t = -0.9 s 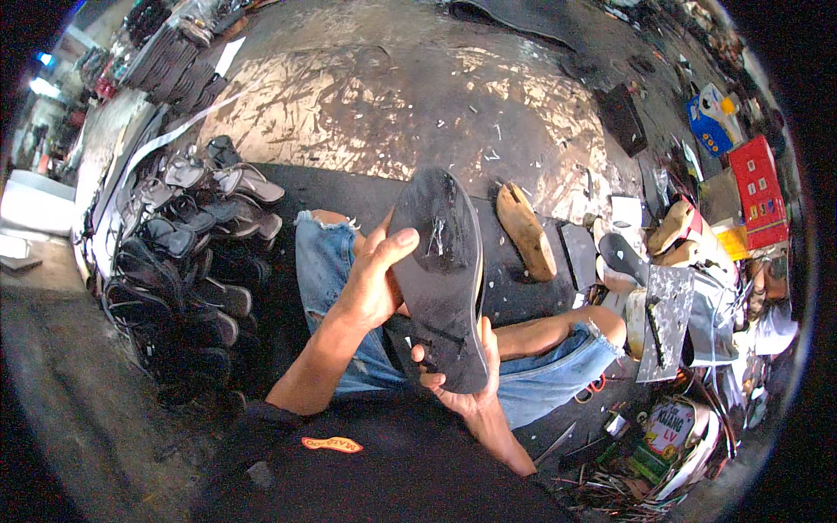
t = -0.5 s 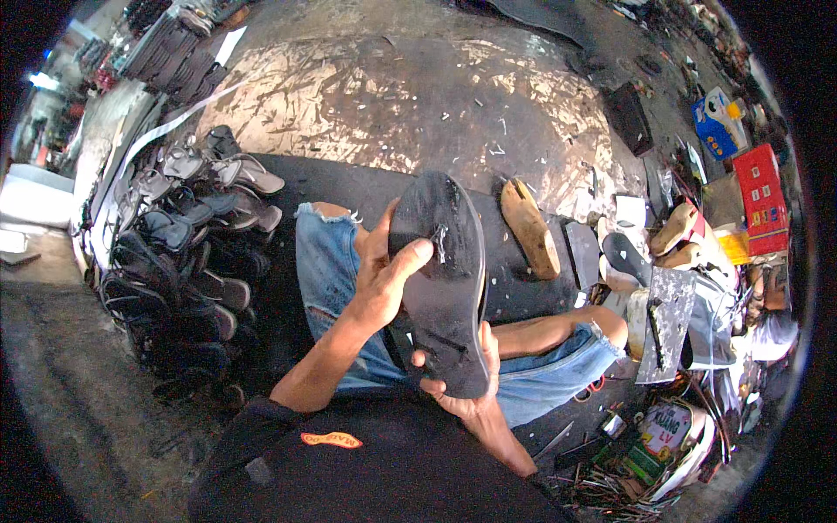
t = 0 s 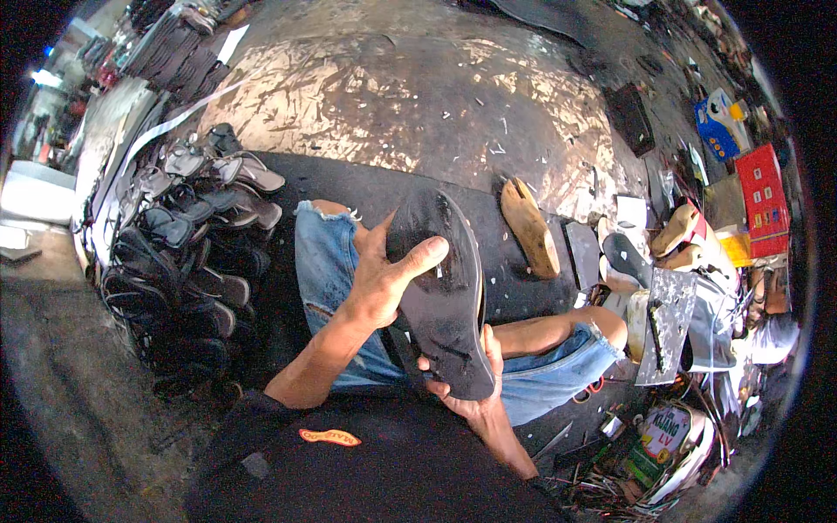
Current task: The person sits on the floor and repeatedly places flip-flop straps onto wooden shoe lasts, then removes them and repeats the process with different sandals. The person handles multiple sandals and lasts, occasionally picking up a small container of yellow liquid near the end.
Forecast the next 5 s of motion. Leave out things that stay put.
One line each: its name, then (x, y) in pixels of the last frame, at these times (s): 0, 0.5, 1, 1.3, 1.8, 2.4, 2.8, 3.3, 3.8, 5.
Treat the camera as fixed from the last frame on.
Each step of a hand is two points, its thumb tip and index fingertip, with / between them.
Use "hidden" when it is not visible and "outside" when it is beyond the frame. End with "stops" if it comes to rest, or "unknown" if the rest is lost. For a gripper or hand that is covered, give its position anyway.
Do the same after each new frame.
black flip-flop sandal: (442, 290) (436, 274) (452, 303) (453, 328) (496, 278) (440, 264) (430, 238) (443, 224) (479, 272) hidden
wooden shoe last: hidden (477, 292) (413, 331) (408, 356) (452, 304) (481, 290) (459, 261) (581, 237) hidden (651, 221)
left hand: (438, 235)/(445, 219) (396, 222)/(422, 183) (396, 310)/(428, 312) (370, 346)/(409, 350) (447, 338)/(436, 283) (425, 319)/(431, 308) (424, 282)/(462, 263) (396, 217)/(455, 255) (433, 328)/(453, 291) (104, 221)/(99, 211)
right hand: (492, 321)/(441, 315) (497, 316)/(445, 303) (488, 345)/(456, 343) (454, 379)/(429, 387) (450, 349)/(436, 337) (460, 387)/(478, 309) (432, 350)/(499, 267) (566, 265)/(592, 229) (481, 238)/(503, 135) (557, 262)/(569, 237)

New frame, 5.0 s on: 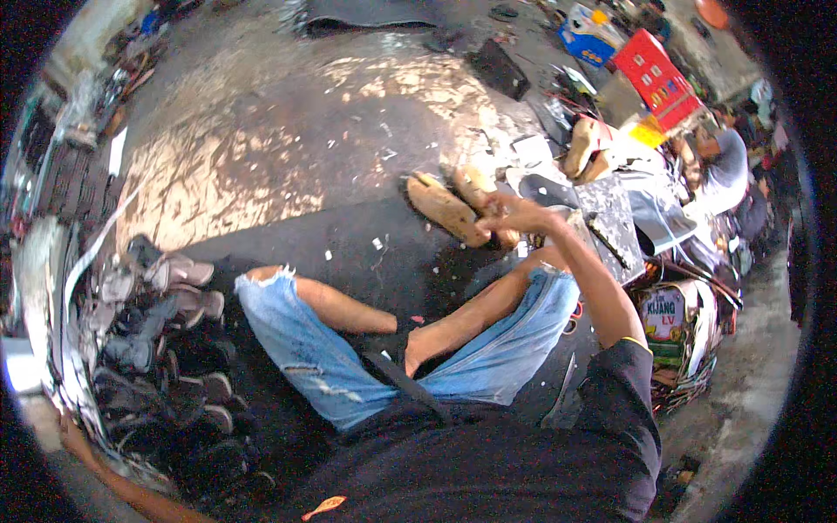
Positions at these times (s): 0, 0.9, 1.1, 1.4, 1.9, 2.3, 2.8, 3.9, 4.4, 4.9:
wooden shoe last: (446, 209) (524, 123) stops
gray speckled work mat with slab: (609, 230) (609, 230) (587, 234) (587, 238) (478, 165) (347, 223) (341, 214) (549, 181) stops
red-handled scissors: (566, 313) (566, 313) (566, 313) (566, 313) (566, 313) (566, 313) (566, 313) (566, 313) (566, 313) (545, 307)
left hand: (68, 376)/(59, 368) (381, 144)/(381, 137) (530, 157)/(532, 163) (573, 195)/(572, 202) (390, 187)/(393, 162) (313, 267)/(302, 255) (341, 266)/(322, 256) (327, 269)/(326, 223) (173, 257)/(172, 241) (207, 278)/(207, 271)
right hand: (477, 226)/(479, 199) (674, 260)/(675, 256) (623, 273)/(614, 266) (614, 272)/(600, 264) (570, 181)/(548, 177) (394, 195)/(391, 199) (380, 245)/(349, 221) (584, 220)/(589, 191) (681, 346)/(689, 336) (554, 317)/(553, 298)

